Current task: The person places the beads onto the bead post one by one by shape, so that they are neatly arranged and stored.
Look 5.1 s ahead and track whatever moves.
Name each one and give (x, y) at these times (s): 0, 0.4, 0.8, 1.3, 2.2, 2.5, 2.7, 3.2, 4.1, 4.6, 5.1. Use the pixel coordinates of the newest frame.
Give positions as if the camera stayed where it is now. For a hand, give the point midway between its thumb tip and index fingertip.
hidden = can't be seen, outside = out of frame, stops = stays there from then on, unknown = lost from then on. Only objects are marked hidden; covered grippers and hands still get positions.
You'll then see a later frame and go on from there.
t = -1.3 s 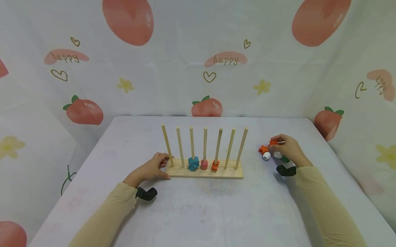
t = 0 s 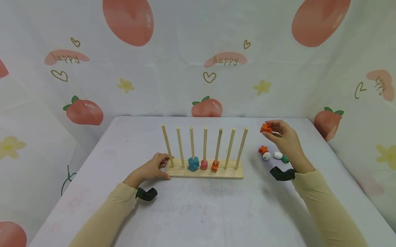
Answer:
orange star bead: (266, 128) (263, 125) (256, 125) (244, 123) (225, 126) (223, 126) (222, 126) (221, 128) (216, 161) stops
right hand: (264, 128) (261, 126) (254, 126) (243, 123) (222, 126) (220, 126) (219, 127) (218, 128) (219, 128) (228, 125) (259, 110)

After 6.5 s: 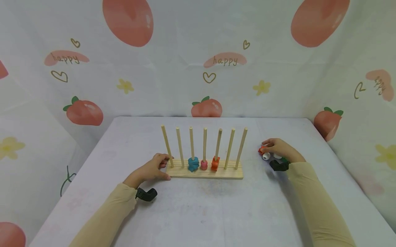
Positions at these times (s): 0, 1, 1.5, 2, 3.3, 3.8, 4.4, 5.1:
orange star bead: (262, 150) (261, 149) (260, 145) (259, 137) (259, 120) (251, 116) (236, 116) (225, 123)
right hand: (260, 148) (257, 151) (257, 146) (257, 136) (259, 119) (249, 116) (235, 116) (222, 124)

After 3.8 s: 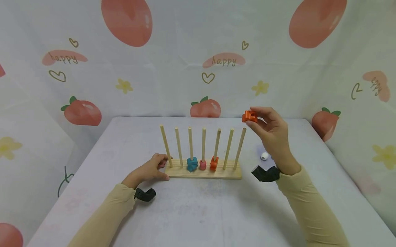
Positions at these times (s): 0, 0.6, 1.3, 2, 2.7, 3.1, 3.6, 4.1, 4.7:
orange star bead: (249, 117) (235, 117) (224, 123) (220, 127) (215, 156) stops
right hand: (248, 116) (233, 116) (221, 124) (217, 129) (217, 126) (217, 126) (236, 117) (260, 125) (269, 138)

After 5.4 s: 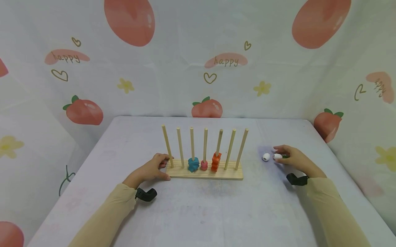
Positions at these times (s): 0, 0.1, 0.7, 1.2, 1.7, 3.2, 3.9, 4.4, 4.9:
white round bead: (278, 157) (278, 157) (278, 153) (274, 140) (265, 130) (235, 125) (234, 129) (226, 168) (226, 168)
right hand: (273, 155) (273, 156) (274, 154) (270, 140) (262, 130) (233, 126) (232, 129) (233, 129) (248, 128)

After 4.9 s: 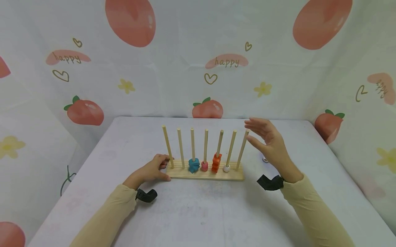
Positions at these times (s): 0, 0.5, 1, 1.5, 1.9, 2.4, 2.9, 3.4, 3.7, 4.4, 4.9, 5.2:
white round bead: (265, 160) (265, 160) (265, 160) (265, 160) (266, 158) (265, 158) (264, 149) (262, 137) (260, 130) (244, 123) (237, 125) (236, 126)
right hand: (248, 129) (262, 136) (265, 148) (265, 157) (265, 160) (263, 160) (261, 151) (257, 137) (257, 130) (243, 124) (235, 126) (234, 127)

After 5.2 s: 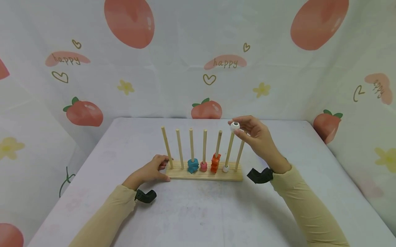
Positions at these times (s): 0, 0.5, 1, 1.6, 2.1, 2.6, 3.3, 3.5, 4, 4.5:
white round bead: (235, 126) (226, 165) stops
green bead: (284, 161) (284, 161) (284, 161) (284, 161) (284, 161) (283, 159) (277, 151) (274, 146) (267, 131) (261, 122)
right hand: (233, 127) (233, 128) (248, 124) (271, 131) (278, 146) (281, 158) (274, 152) (271, 145) (266, 131) (260, 121)

